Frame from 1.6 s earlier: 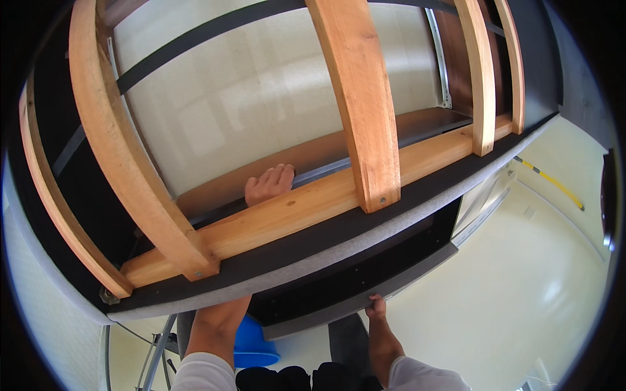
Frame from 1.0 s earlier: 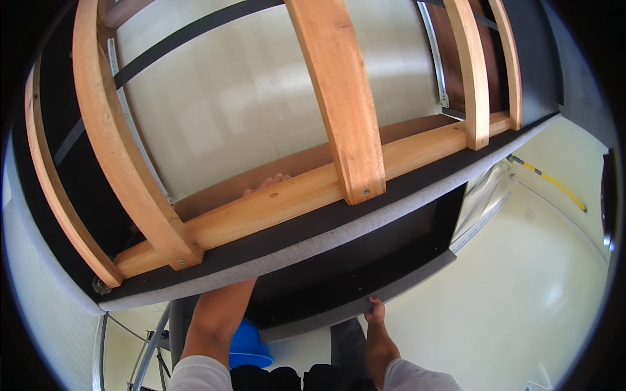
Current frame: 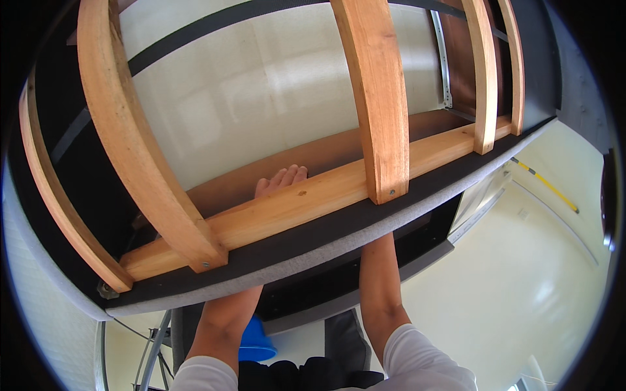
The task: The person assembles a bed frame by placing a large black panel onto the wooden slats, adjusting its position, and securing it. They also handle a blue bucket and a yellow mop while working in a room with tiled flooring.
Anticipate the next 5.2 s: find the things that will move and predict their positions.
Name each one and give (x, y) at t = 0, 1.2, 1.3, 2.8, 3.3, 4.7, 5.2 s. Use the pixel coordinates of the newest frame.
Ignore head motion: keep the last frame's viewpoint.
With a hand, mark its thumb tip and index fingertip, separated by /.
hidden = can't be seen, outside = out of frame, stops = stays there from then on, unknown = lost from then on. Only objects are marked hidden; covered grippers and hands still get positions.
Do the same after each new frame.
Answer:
black drawer with grey front: (333, 274) (324, 267) (324, 267) hidden (333, 258) (293, 125) (299, 10)
right hand: (397, 162)/(388, 151) (393, 156)/(380, 144) (393, 156)/(380, 144) (408, 235)/(422, 233) (382, 278)/(383, 276) (396, 235)/(392, 232) (397, 242)/(368, 233)

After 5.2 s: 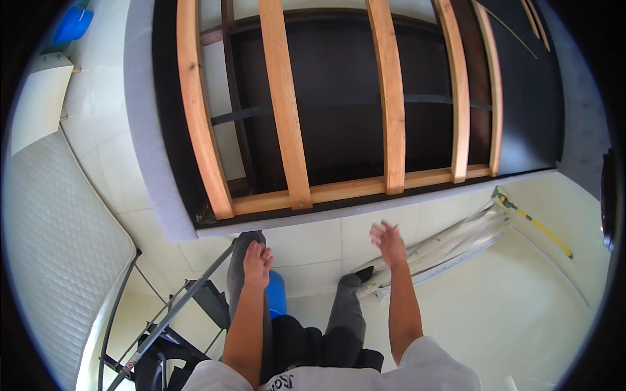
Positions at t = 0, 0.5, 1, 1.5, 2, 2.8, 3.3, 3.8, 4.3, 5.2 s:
left hand: (256, 247)/(255, 243) (198, 247)/(195, 234) (391, 310)/(382, 279) (540, 281)/(532, 251) (294, 332)/(290, 316) (272, 318)/(269, 305) (237, 277)/(240, 258) (290, 297)/(291, 278) (406, 295)/(396, 279) (401, 272)/(393, 265)
right hand: (399, 230)/(382, 226) (391, 363)/(386, 362) (441, 326)/(436, 322) (410, 341)/(406, 338) (454, 306)/(452, 306) (466, 296)/(462, 293) (470, 280)/(469, 276) (511, 217)/(508, 218) (528, 160)/(524, 161) (465, 18)/(456, 20)

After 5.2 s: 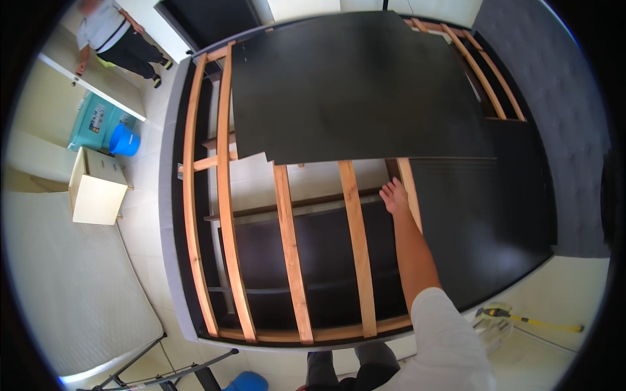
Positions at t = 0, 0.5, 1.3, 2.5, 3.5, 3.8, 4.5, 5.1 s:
large black panel: (367, 88) (362, 86) (376, 100) (326, 282) (298, 274) (295, 261) (285, 254) (308, 254)
left hand: (306, 389)/(307, 383) outside/(307, 389) (296, 389)/(294, 383) (214, 374)/(221, 370) (207, 346)/(212, 347) (208, 334)/(214, 335) (223, 333)/(227, 337) (227, 326)/(228, 326)
right hand: (396, 179)/(393, 179) (373, 157)/(372, 157) (387, 180)/(392, 181) (440, 358)/(431, 352) (401, 354)/(394, 351) (400, 337)/(392, 335) (401, 330)/(393, 329) (396, 328)/(397, 329)

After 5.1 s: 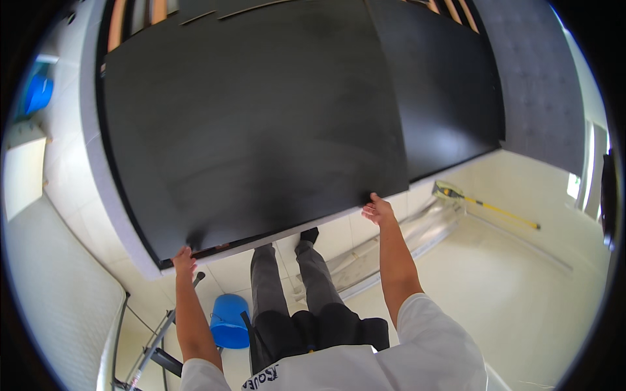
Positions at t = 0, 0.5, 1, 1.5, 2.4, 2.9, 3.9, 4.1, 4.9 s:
large black panel: (259, 122) (259, 120) (263, 102) (274, 100) (283, 99) (257, 104) (240, 121) (237, 120) (233, 114)
left hand: (185, 248)/(186, 249) (192, 252)/(187, 245) (214, 237)/(210, 229) (395, 177)/(400, 169) (341, 183)/(348, 162) (316, 221)/(300, 203) (222, 248)/(208, 244) (194, 250)/(179, 250) (165, 251)/(168, 257)
right hand: (372, 191)/(370, 195) (383, 195)/(401, 188) (379, 196)/(396, 183) (385, 195)/(394, 177) (385, 181)/(389, 176) (378, 159)/(383, 160) (369, 180)/(371, 176) (348, 188)/(348, 182) (320, 203)/(323, 198)

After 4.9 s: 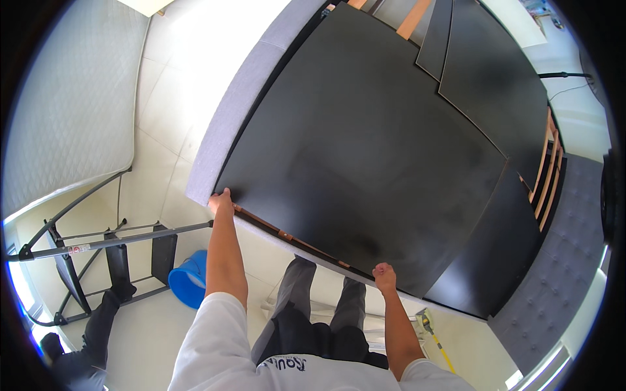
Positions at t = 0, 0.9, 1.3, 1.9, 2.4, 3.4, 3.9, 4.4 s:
large black panel: (367, 152) (384, 172) (395, 165) stops
left hand: (227, 189)/(222, 194) (230, 218)/(215, 205) (200, 272)/(184, 259) (182, 294)/(165, 280) (152, 253)/(144, 235) (249, 231)/(259, 219) (342, 273)/(346, 261) (384, 264)/(386, 255)
right hand: (374, 270)/(377, 268) (371, 288)/(374, 287) (387, 316)/(388, 314) (396, 303)/(398, 301) (332, 304)/(335, 302) (310, 360)/(308, 360) (318, 377)/(318, 375) (398, 389)/(397, 388)

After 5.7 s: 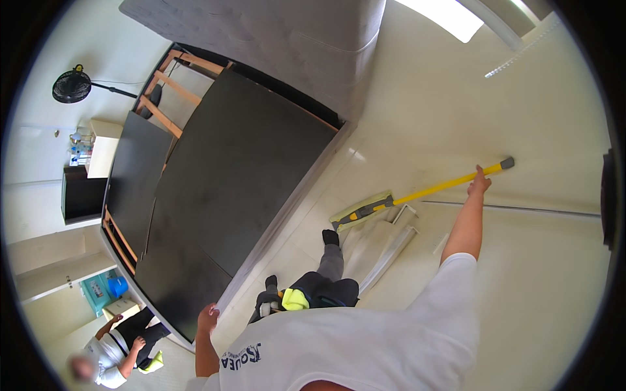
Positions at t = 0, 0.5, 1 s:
yellow flat mop: (425, 193) (422, 197) (426, 175)
left hand: (218, 313)/(214, 305) (228, 309)/(226, 303) (242, 306)/(239, 299)
right hand: (478, 165)/(485, 176) (485, 171)/(484, 176) (481, 144)/(478, 156)

